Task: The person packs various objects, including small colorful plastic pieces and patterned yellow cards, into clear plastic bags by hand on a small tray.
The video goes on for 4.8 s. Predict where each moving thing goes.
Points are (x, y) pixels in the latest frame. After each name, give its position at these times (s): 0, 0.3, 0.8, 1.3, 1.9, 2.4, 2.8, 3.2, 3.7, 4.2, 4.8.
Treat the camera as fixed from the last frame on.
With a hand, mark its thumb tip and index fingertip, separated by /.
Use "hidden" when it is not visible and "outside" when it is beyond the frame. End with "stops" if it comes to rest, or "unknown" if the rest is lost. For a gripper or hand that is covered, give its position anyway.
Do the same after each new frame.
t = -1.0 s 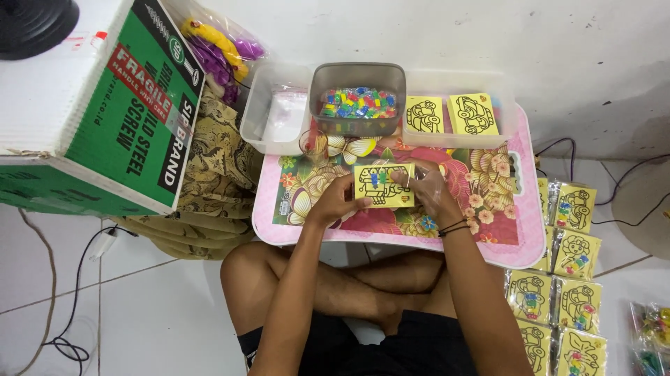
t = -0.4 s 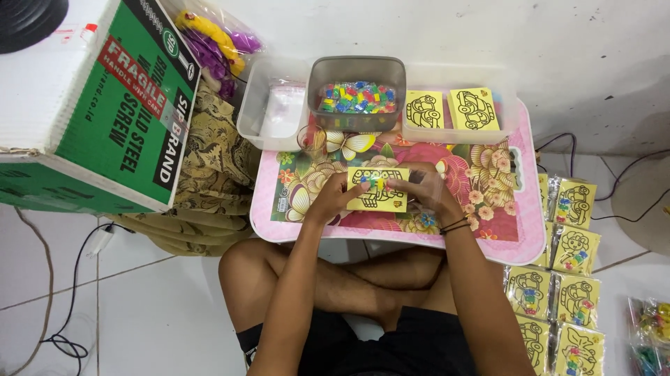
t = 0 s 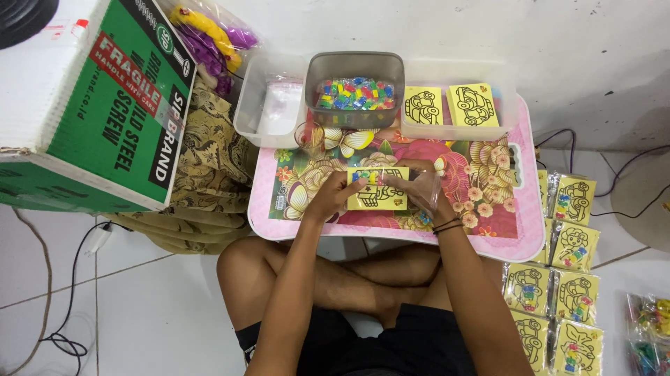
clear bag with yellow picture card and colorful pieces: (378, 188) (374, 184) (381, 163) (382, 188) (377, 184) (375, 185) (375, 185) (375, 186) (374, 189) stops
left hand: (360, 184)/(359, 195) (358, 178)/(356, 191) (363, 177)/(356, 198) (356, 175)/(353, 149) (351, 173)/(346, 151) (352, 173)/(347, 152) (354, 175)/(346, 155) (353, 174)/(347, 156) (352, 174)/(348, 155) (353, 174)/(350, 149) (351, 171)/(351, 162)
right hand: (383, 177)/(389, 174) (398, 167)/(390, 169) (402, 162)/(404, 152) (399, 170)/(403, 178) (396, 177)/(397, 165) (393, 178)/(394, 165) (393, 177)/(394, 161) (397, 172)/(395, 157) (397, 175)/(398, 154) (395, 172)/(392, 157) (394, 174)/(391, 163)

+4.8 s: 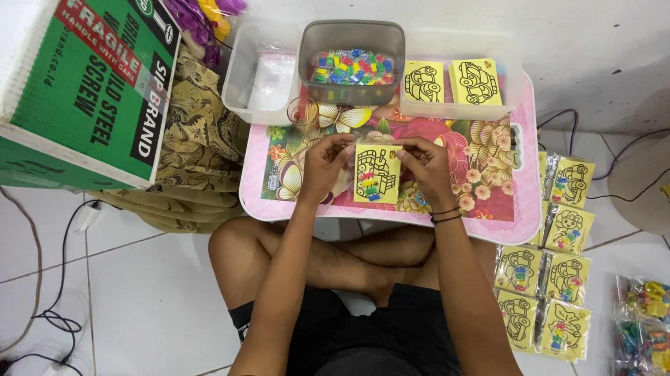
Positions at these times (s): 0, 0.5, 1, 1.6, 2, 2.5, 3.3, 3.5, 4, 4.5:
clear bag with yellow picture card and colorful pieces: (377, 173) (377, 172) (379, 171) (381, 171) (378, 167) (380, 162) (385, 155) (384, 155) (386, 151) (392, 148)
right hand: (399, 153)/(396, 142) (400, 150)/(399, 143) (402, 147)/(398, 143) (402, 146)/(398, 138) (397, 155)/(394, 144) (401, 147)/(394, 139) (405, 145)/(403, 134) (404, 145)/(402, 135) (406, 143)/(401, 138) (415, 138)/(407, 134)

